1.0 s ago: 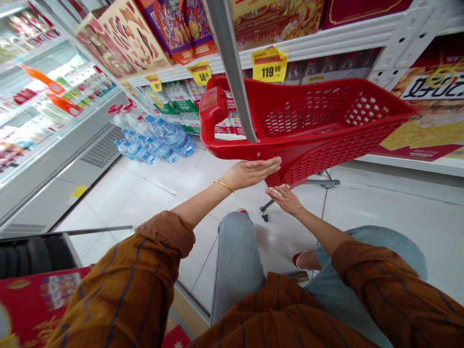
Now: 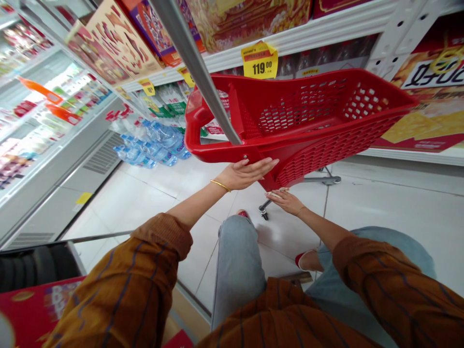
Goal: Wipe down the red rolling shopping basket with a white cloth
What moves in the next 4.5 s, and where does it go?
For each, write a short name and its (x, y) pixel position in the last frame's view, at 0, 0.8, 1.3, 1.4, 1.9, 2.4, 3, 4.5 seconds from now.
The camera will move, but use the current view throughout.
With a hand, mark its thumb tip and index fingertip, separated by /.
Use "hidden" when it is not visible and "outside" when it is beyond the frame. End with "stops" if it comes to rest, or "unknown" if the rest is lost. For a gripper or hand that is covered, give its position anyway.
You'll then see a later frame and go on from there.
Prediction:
red rolling shopping basket: (294, 129) (296, 127) (295, 123) (296, 122) (291, 126) (291, 123) (289, 122) (283, 114)
white cloth: (279, 191) (277, 194) (276, 180) (276, 177) (273, 165) (280, 164) (272, 173) (282, 161)
left hand: (254, 175)/(277, 170) (259, 179)/(280, 176) (261, 194)/(273, 180) (260, 195)/(271, 180) (263, 197)/(272, 181) (274, 188)/(278, 162) (263, 170)/(263, 145) (274, 163)/(282, 148)
right hand: (278, 199)/(267, 197) (276, 201)/(267, 198) (268, 192)/(258, 190) (269, 189)/(258, 188) (270, 179)/(261, 177) (272, 176)/(268, 167) (274, 183)/(264, 177) (282, 175)/(273, 175)

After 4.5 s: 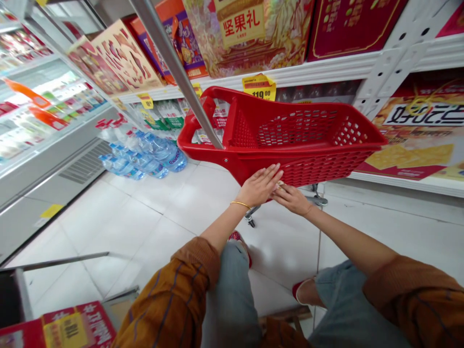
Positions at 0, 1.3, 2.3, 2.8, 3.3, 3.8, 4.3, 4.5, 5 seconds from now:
red rolling shopping basket: (283, 140) (268, 134) hidden hidden (268, 133) (274, 133) stops
white cloth: (279, 184) (275, 173) (271, 184) (273, 172) (276, 182) (278, 169) (280, 173) (282, 178) (290, 163)
left hand: (273, 187)/(281, 172) (268, 177)/(275, 159) unknown
right hand: (279, 198)/(270, 198) (275, 184)/(266, 182) (273, 192)/(265, 189) (274, 180)/(267, 180) (277, 190)/(270, 190) (279, 176)/(272, 171) (282, 185)/(273, 179) (282, 189)/(274, 186) (288, 172)/(280, 168)

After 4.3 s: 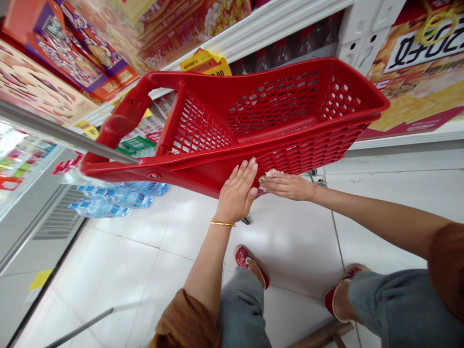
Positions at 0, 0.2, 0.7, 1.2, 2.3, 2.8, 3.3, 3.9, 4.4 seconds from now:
white cloth: (268, 177) (273, 181) (277, 163) (277, 174) (285, 160) (290, 173) (298, 155) (302, 161) (307, 171)
left hand: (257, 190)/(258, 164) (258, 191)/(259, 164) (264, 187)/(266, 160) (264, 186)/(266, 160) (265, 177)/(274, 159) (258, 175)/(271, 160) (266, 175)/(281, 161) (271, 175)/(285, 160) (274, 175)/(288, 160)
right hand: (275, 192)/(261, 189) (277, 195)/(266, 194) (278, 175)/(265, 174) (283, 187)/(271, 185) (291, 168)/(281, 168) (294, 185)/(283, 185) (304, 168)/(294, 167) (306, 173)/(294, 174) (312, 181)/(304, 184)

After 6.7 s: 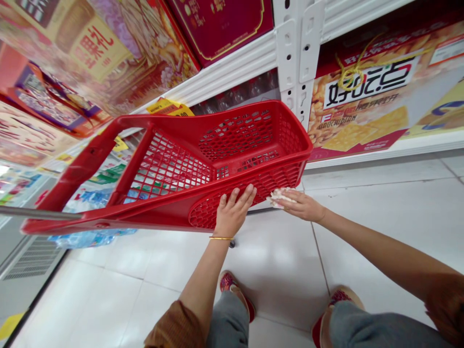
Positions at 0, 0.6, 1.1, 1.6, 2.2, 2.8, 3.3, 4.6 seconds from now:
red rolling shopping basket: (199, 168) (198, 167) (195, 169) (209, 165) (214, 165) (221, 161) (193, 169) (178, 180)
white cloth: (280, 197) (288, 171) (252, 182) (247, 182) (203, 195) (167, 204) (155, 206) (154, 198)
left hand: (245, 202)/(256, 191) (243, 204)/(245, 191) (244, 204)/(244, 190) (225, 217)/(217, 200) (213, 221)/(208, 204) (214, 227)/(213, 211) (170, 226)/(136, 222) (138, 206)/(128, 182)
right hand: (286, 206)/(277, 205) (284, 182)/(277, 184) (256, 192)/(244, 195) (253, 190)/(238, 194) (209, 208)/(189, 211) (175, 219)/(150, 217) (168, 219)/(141, 221) (160, 204)/(150, 190)

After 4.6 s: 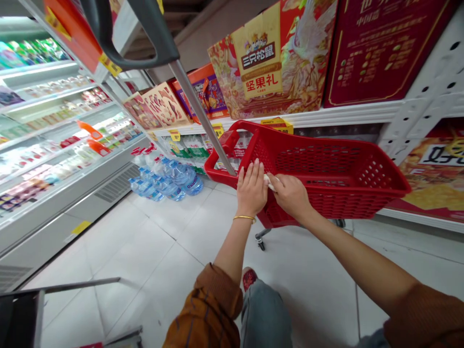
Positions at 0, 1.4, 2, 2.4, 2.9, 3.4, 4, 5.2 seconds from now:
red rolling shopping basket: (304, 176) (300, 213) (311, 213) (309, 213) (308, 214) (306, 210) (294, 209) (285, 207)
white cloth: (269, 181) (254, 222) (265, 222) (275, 224) (287, 223) (297, 224) (289, 224) (312, 234)
left hand: (266, 181)/(265, 165) (255, 230)/(254, 212) (261, 226)/(257, 213) (260, 224)/(258, 215) (274, 228)/(273, 213) (275, 225)/(273, 222) (276, 227)/(275, 213) (283, 233)/(282, 228)
right hand: (273, 186)/(267, 175) (256, 231)/(253, 217) (271, 231)/(265, 218) (278, 233)/(277, 217) (288, 231)/(276, 218) (304, 232)/(294, 220) (294, 233)/(286, 220) (321, 242)/(309, 227)

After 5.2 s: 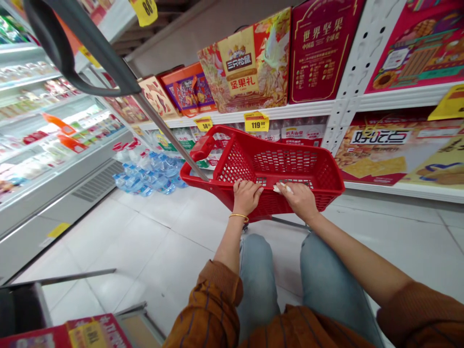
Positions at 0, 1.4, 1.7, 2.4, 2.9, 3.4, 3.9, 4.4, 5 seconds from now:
red rolling shopping basket: (262, 172) (257, 172) (254, 172) stops
white cloth: (280, 189) (289, 192) (290, 193) (283, 198) (294, 199) (289, 204) (283, 204) (291, 209) (296, 213)
left hand: (261, 188)/(261, 187) (269, 191)/(268, 192) (263, 189)/(263, 192) (275, 194)/(273, 198) (274, 194)/(271, 197) (268, 195)/(267, 198) (277, 202)/(280, 205) (280, 201)/(282, 203) (283, 203)/(284, 200)
right hand: (285, 192)/(278, 184) (294, 196)/(286, 189) (294, 197)/(288, 190) (289, 202)/(281, 194) (298, 204)/(290, 196) (294, 209)/(287, 200) (288, 213)/(280, 203) (299, 214)/(287, 205) (302, 218)/(291, 209)

